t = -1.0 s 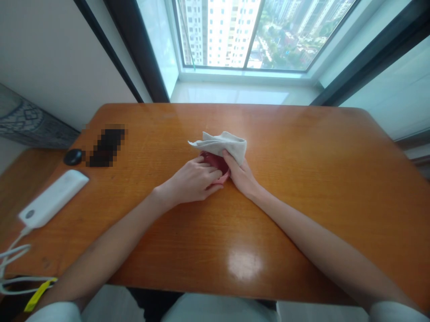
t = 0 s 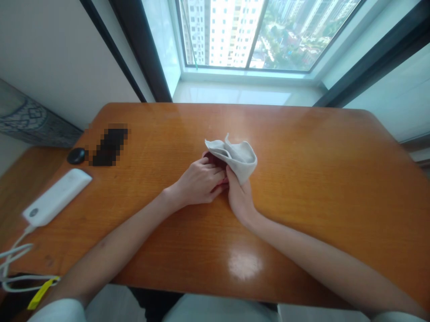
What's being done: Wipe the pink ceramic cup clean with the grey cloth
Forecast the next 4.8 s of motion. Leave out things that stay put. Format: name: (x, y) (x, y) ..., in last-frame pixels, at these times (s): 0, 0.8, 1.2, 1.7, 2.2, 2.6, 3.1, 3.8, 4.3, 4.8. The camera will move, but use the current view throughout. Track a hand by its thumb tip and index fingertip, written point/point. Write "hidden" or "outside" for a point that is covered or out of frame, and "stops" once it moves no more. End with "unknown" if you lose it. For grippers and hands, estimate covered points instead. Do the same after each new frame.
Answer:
grey cloth: (236, 157) (235, 159) (238, 160) (231, 150) (223, 144) (229, 150) (233, 144) (231, 147) (229, 142) (228, 139)
left hand: (223, 182)/(219, 183) (224, 181)/(219, 183) (224, 182)/(220, 183) (227, 180)/(220, 181) (229, 180)/(219, 180) (226, 178)/(221, 178) (204, 177)/(206, 183) (225, 178)/(219, 182) (229, 176)/(221, 178) (228, 172)/(222, 175)
right hand: (229, 158)/(222, 152) (227, 161)/(222, 154) (229, 161)/(219, 158) (226, 157)/(219, 156) (223, 150)/(217, 147) (224, 160)/(219, 150) (231, 148)/(227, 143) (230, 150)/(221, 151) (227, 149)/(219, 151) (226, 146)/(219, 147)

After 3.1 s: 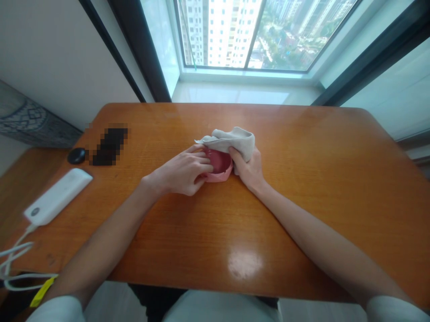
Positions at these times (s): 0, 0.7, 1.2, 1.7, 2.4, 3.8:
grey cloth: (232, 142) (229, 145) (228, 141) (227, 138) (227, 143) (214, 148)
left hand: (203, 176)/(205, 182) (224, 176)/(219, 181) (228, 175)/(220, 177) (228, 170)/(222, 174) (204, 169)/(210, 172) (215, 167)/(209, 174)
right hand: (229, 146)/(226, 142) (229, 148)/(220, 150) (226, 148)/(218, 150) (225, 145)/(218, 146) (227, 151)/(219, 145) (216, 157)/(208, 152)

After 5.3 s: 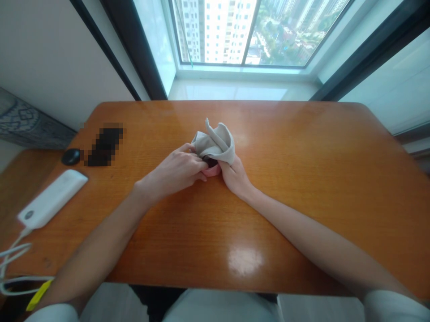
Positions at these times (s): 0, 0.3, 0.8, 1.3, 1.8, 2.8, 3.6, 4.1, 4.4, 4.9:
pink ceramic cup: (210, 165) (211, 166) (213, 166) (208, 166) (211, 165) hidden hidden (211, 167) (210, 162) (208, 155)
grey cloth: (216, 144) (216, 144) (220, 142) (216, 143) (218, 143) (212, 144) (211, 144) (215, 144) (213, 147) (238, 157)
left hand: (205, 172)/(203, 179) (220, 172)/(217, 174) (215, 174)/(209, 178) (198, 171)/(202, 173) (213, 169)/(208, 175) (214, 166)/(210, 171) (215, 168)/(211, 173) (213, 172)/(208, 177) (213, 170)/(211, 175) (222, 171)/(212, 168)
right hand: (215, 152)/(207, 149) (216, 152)/(208, 149) (217, 150)/(209, 145) (216, 150)/(207, 141) (216, 154)/(207, 150) (212, 156)/(205, 146) (212, 156)/(203, 156) (214, 154)/(202, 151) (211, 160)/(204, 151) (246, 152)/(233, 151)

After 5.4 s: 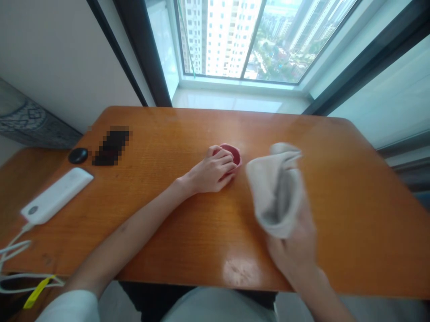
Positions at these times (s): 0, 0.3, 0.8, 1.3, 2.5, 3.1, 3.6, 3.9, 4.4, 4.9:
grey cloth: (276, 191) (217, 214) (215, 214) (215, 214) (214, 214) (219, 214) (216, 215) (214, 217) (212, 218) (205, 228)
left hand: (233, 173)/(233, 175) (219, 161)/(224, 164) (202, 165)/(212, 156) (195, 161)/(194, 148) (172, 228)/(177, 217) (172, 242)/(178, 238) (155, 234)/(162, 230) (156, 240)/(162, 239) (155, 239)/(162, 234) (142, 258)/(157, 255)
right hand: (264, 215)/(276, 182) (213, 239)/(215, 204) (222, 258)/(211, 212) (246, 168)/(250, 153) (273, 223)/(252, 218) (271, 222)/(268, 210) (272, 228)/(270, 215) (265, 244)/(255, 235) (265, 239)/(257, 235) (174, 253)/(164, 252)

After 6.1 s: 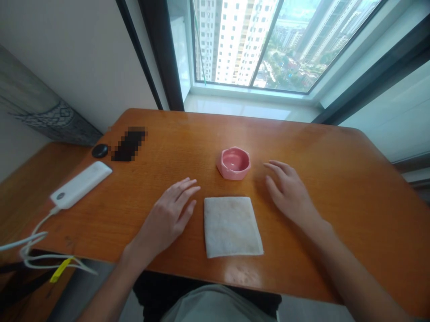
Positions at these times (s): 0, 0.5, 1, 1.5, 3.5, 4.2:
grey cloth: (232, 226) (232, 226) (232, 226) (232, 226) (388, 226) (381, 220)
left hand: (193, 200)/(201, 188) (206, 147)/(202, 136) stops
right hand: (268, 177)/(262, 166) (250, 154)/(253, 142) (250, 154)/(253, 143) (249, 156)/(246, 137) (333, 202)/(358, 177) (252, 147)/(256, 137)

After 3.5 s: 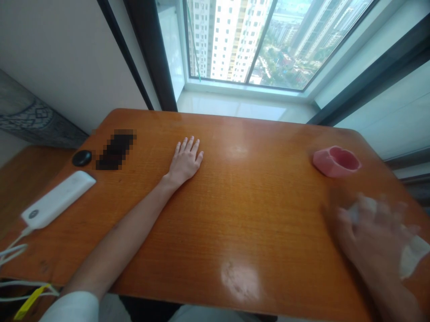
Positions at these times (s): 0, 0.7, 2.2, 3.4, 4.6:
pink ceramic cup: (337, 162) (337, 162) (337, 162) (320, 158) (236, 166)
grey cloth: (393, 240) (385, 234) (385, 234) (385, 234) hidden
right hand: (333, 211)/(360, 186) (249, 151)/(253, 140) (250, 151)/(253, 140) (304, 144)/(314, 141) unknown

